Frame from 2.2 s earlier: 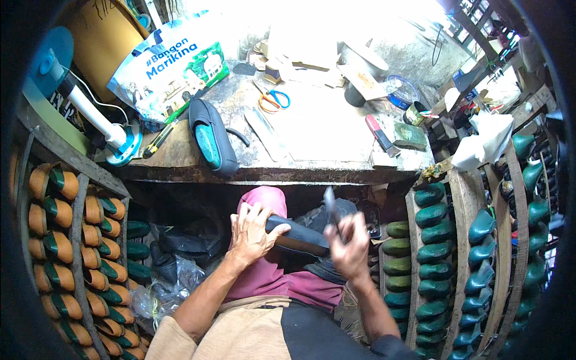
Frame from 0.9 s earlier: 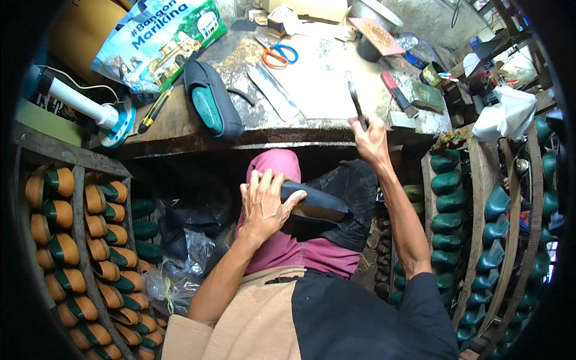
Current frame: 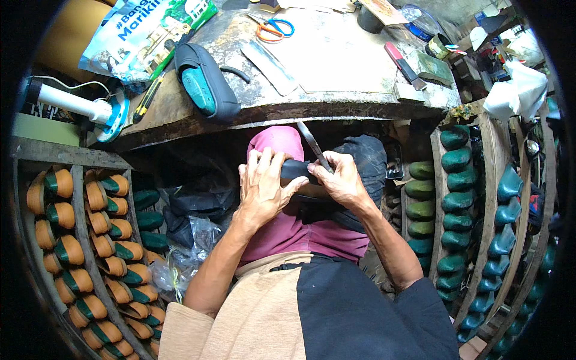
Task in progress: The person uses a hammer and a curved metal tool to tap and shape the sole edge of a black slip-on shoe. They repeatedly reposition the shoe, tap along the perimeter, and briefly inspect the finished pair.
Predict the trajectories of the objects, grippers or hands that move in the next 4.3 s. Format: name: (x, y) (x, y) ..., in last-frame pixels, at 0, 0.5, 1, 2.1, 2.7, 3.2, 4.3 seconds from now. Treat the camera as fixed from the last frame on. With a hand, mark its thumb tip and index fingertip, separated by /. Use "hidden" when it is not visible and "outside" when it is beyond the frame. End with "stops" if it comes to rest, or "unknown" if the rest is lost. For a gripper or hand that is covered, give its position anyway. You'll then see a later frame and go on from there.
curved metal lasting pliers: (316, 149) (326, 160) (336, 169) (337, 177) (338, 183) (324, 173) (332, 186)
left hand: (304, 182)/(287, 159) (303, 180)/(285, 159) (302, 180)/(284, 158) (300, 179)/(281, 156) (294, 182)/(279, 153) (291, 185)/(278, 154) (286, 182)/(269, 155)
right hand: (310, 167)/(317, 175) (316, 170)/(317, 185) (324, 187)/(321, 199) (317, 187)/(312, 195) (323, 196)/(321, 205) (313, 192)/(313, 195) (323, 202)/(326, 215)

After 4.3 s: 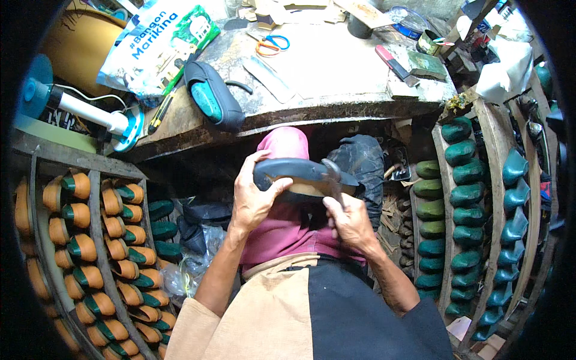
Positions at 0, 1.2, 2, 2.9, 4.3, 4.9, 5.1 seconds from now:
black slip-on shoe on a green last: (303, 177) (331, 195) (333, 194) (327, 182) (329, 197) stops
curved metal lasting pliers: (334, 184) (360, 189) (348, 179) (345, 182) (360, 194) (362, 176) (361, 170)
left hand: (288, 180)/(272, 156) (325, 194)/(333, 161) (337, 191)/(325, 162) (330, 198)/(310, 161) (335, 187)/(323, 171) (336, 178)/(327, 170) (335, 177)/(329, 170)
right hand: (326, 200)/(330, 213) (364, 205)/(360, 211) (360, 192)/(374, 190) (354, 188)/(366, 177) (366, 198)/(380, 189) (366, 188)/(367, 193) (364, 179)/(378, 176)

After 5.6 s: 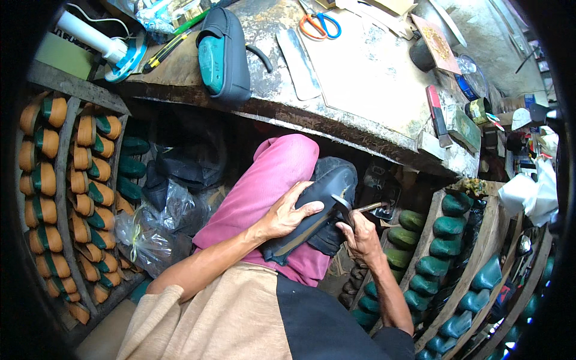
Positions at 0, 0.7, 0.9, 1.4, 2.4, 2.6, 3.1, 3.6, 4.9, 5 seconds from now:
black slip-on shoe on a green last: (311, 214) (307, 214) (311, 210) (313, 212) (325, 221) (332, 222) (332, 220) (329, 215) (324, 220) (324, 219)
curved metal lasting pliers: (345, 211) (353, 207) (357, 196) (395, 104) (370, 204) (363, 204) (358, 204) (354, 202) (354, 224) (332, 225)
left hand: (322, 206)/(315, 186) (321, 199)/(311, 179) (323, 196)/(312, 178) (326, 196)/(314, 179) (337, 216)/(325, 192) (337, 221)/(329, 195) (335, 224)/(329, 194) (337, 217)/(325, 189) (336, 221)/(324, 190) (337, 222)/(324, 190)
right hand: (338, 223)/(351, 222) (350, 220)/(369, 222) (361, 209)/(368, 189) (383, 116)/(388, 120) (346, 208)/(347, 214) (343, 211)/(343, 217) (339, 214)/(342, 222) (344, 215)/(340, 220) (338, 238)/(342, 238) (337, 235)/(342, 236)

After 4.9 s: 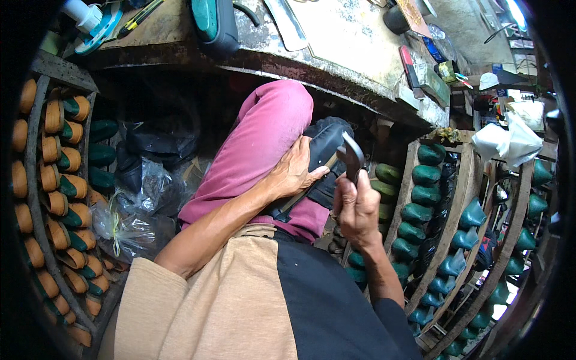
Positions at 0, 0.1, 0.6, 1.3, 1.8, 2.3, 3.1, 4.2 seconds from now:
black slip-on shoe on a green last: (312, 171) (312, 170) (307, 163) (300, 150) (306, 155) (299, 159) (292, 151) (294, 151)
curved metal lasting pliers: (352, 162) (327, 169) (368, 113) (387, 73) (385, 82) stops
left hand: (325, 170)/(309, 141) (326, 170)/(309, 142) (326, 160)/(305, 133) (306, 120)/(299, 124) (306, 122)/(320, 133) (289, 117)/(313, 133) (285, 108)/(305, 125) (287, 114)/(306, 123)
right hand: (337, 180)/(340, 180) (332, 179)/(336, 181) (363, 127)/(364, 136) (386, 82)/(395, 72) (334, 158)/(318, 148) (335, 159)/(322, 148) (323, 141)/(309, 128) (324, 139)/(306, 129)

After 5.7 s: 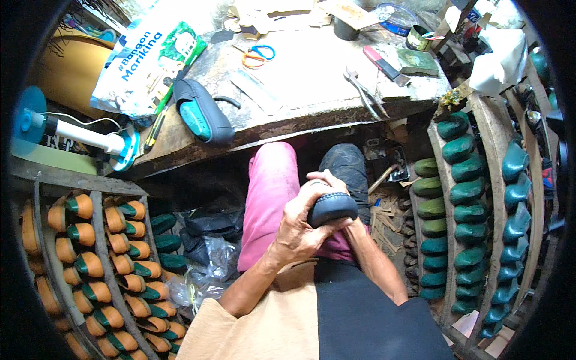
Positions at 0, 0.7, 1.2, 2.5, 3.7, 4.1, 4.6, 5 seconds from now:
black slip-on shoe on a green last: (329, 207) (322, 194) (316, 188) (279, 186) (287, 188) (295, 189) (292, 193) (293, 194)
wooden-handled cobbler's hammer: (383, 176) (383, 176) (383, 176) hidden (391, 177) (381, 174) (340, 188) (362, 185)
left hand: (348, 224)/(338, 194) (331, 218)/(304, 178) (325, 236)/(311, 196) (274, 210)/(254, 172) (283, 214)/(262, 184) (291, 217)/(270, 187) (294, 221)/(273, 193) (298, 220)/(278, 190)
right hand: (321, 179)/(310, 179) (357, 189)/(343, 182) (355, 201)/(345, 188) (354, 130)/(357, 131) (391, 181)/(386, 190) (377, 195)/(359, 206) (347, 206)/(343, 215) (356, 214)/(343, 218)

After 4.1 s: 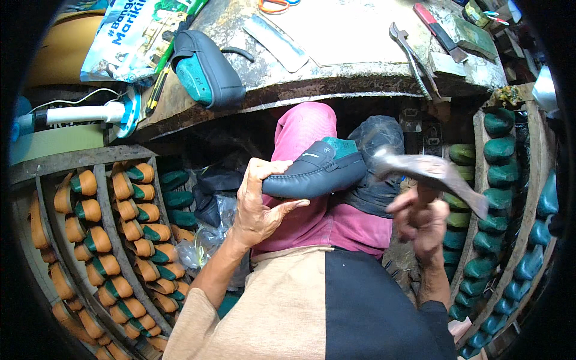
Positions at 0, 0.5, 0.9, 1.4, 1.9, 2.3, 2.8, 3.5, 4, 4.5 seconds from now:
black slip-on shoe on a green last: (315, 171) (311, 175) (311, 178) (353, 174) (339, 167) (331, 171) (336, 170) (336, 170) (340, 169) (347, 162)
wooden-handled cobbler's hammer: (428, 187) (373, 194) (404, 193) (436, 205) (522, 267) (421, 189) (439, 200) (416, 190) (418, 185) (410, 201)
left hand: (307, 202)/(284, 168) (310, 207)/(287, 176) (315, 207)/(293, 174) (370, 198)/(354, 150) (379, 197)/(383, 150) (368, 187)/(360, 146) (354, 201)/(352, 145) (356, 193)/(357, 146) (356, 192)/(357, 142) (352, 187)/(357, 139)
right hand: (412, 198)/(388, 201) (375, 209)/(367, 213) (384, 224)/(367, 220) (446, 220)/(413, 227) (524, 299)/(501, 266) (417, 212)/(420, 210) (419, 221)/(425, 218) (403, 212)/(416, 216) (416, 202)/(420, 208) (406, 201)/(406, 206)

